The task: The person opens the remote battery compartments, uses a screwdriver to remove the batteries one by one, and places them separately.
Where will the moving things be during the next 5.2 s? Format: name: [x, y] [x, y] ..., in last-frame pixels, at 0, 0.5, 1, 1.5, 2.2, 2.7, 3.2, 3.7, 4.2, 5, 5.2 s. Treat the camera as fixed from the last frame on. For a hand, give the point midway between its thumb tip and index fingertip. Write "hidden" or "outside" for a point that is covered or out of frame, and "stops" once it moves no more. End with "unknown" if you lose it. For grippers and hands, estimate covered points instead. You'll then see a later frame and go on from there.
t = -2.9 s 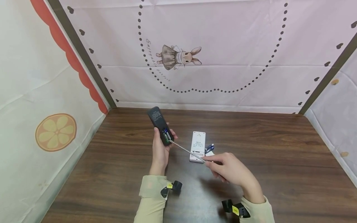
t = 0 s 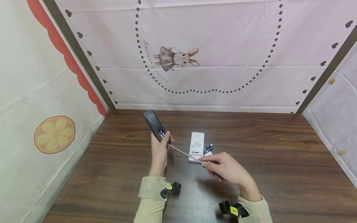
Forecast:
black remote control: [156, 126] [157, 128] [158, 131] [166, 134] [167, 135] stops
long screwdriver with black and yellow handle: [197, 160] [196, 161] [196, 161] [198, 154] [199, 153] stops
blue battery: [162, 133] [161, 133] [162, 135] [169, 141] stops
green battery: [160, 136] [162, 139] [164, 142] [168, 145] [167, 145] [168, 146] [168, 146] [169, 146] [168, 147] [167, 144] [168, 144]
left hand: [157, 129] [158, 130] [157, 131] [162, 132] [162, 134] [164, 134] [164, 135] [166, 135] [165, 135] [163, 134] [163, 134]
right hand: [193, 162] [193, 162] [193, 162] [195, 157] [197, 156] stops

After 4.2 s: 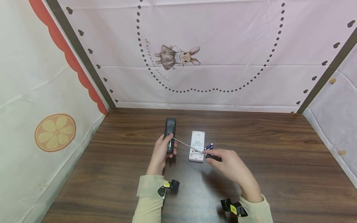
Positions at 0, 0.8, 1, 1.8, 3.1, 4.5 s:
black remote control: [170, 135] [170, 134] [170, 134] [176, 138] [180, 143] [179, 139]
long screwdriver with black and yellow handle: [201, 152] [203, 151] [202, 151] [205, 154] [209, 156] [212, 149]
blue battery: [171, 142] [171, 140] [171, 140] [176, 146] [178, 149] [179, 145]
green battery: [169, 146] [168, 142] [168, 143] [173, 148] [172, 152] [175, 149]
left hand: [165, 134] [163, 132] [163, 132] [171, 137] [173, 142] [174, 139]
right hand: [197, 155] [199, 153] [199, 153] [200, 157] [208, 159] [209, 152]

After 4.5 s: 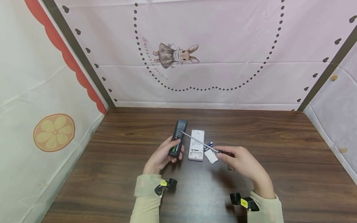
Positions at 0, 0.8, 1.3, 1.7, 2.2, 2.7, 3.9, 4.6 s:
black remote control: [178, 138] [181, 135] [182, 135] [181, 135] [179, 133] [178, 136] [179, 145] [180, 145]
long screwdriver with black and yellow handle: [211, 148] [214, 146] [214, 148] [214, 148] [214, 148] [215, 148] [222, 149] [218, 159]
blue battery: [177, 145] [183, 143] [184, 146] [186, 138] [184, 125] stops
green battery: [174, 149] hidden hidden hidden [188, 149] stops
right hand: [208, 152] [209, 150] [209, 151] [209, 151] [209, 151] [210, 151] [217, 153] [211, 164]

